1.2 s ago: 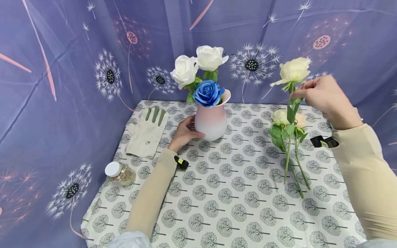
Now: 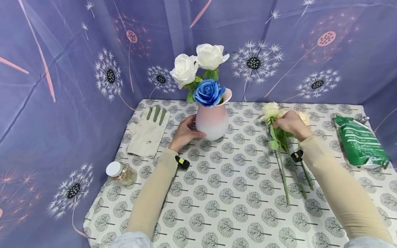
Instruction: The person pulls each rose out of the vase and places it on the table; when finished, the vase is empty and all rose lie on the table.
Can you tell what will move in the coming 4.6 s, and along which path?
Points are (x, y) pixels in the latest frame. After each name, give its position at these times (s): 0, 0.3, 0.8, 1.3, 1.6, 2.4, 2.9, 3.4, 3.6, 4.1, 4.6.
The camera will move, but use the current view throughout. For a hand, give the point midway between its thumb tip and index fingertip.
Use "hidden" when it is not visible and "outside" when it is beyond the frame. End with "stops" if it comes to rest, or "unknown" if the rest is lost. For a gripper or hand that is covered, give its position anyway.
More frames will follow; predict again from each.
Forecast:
pale yellow rose: (274, 134) (273, 135) (272, 137) (271, 138) (269, 143) stops
right hand: (277, 127) (276, 129) (277, 130) (274, 130) (273, 125) (267, 106) (248, 94) (227, 82) (221, 79) (213, 77) (211, 77)

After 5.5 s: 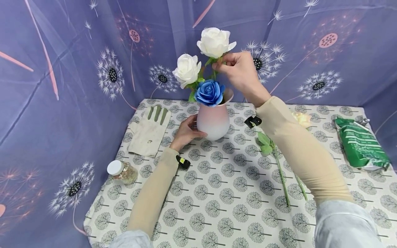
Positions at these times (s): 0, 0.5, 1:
white rose: (215, 48) (222, 38) hidden
right hand: (214, 67) (219, 55) unknown

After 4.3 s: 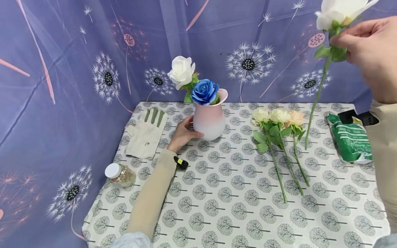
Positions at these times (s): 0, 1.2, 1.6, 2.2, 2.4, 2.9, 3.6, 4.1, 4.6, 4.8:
white rose: (329, 55) hidden (312, 131) (309, 134) (308, 135) (303, 129) stops

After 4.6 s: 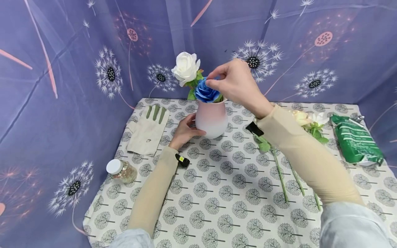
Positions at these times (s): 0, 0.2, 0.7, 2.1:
right hand: (209, 82) (203, 79) (195, 82) unknown

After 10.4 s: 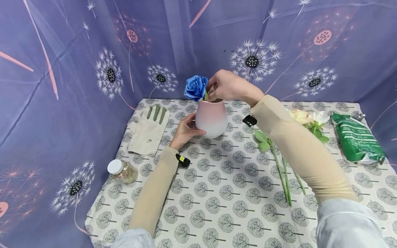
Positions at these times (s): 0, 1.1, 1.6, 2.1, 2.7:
blue rose: (197, 88) (186, 91) (190, 76) (197, 60) hidden
right hand: (208, 97) (196, 96) (200, 85) (202, 70) unknown

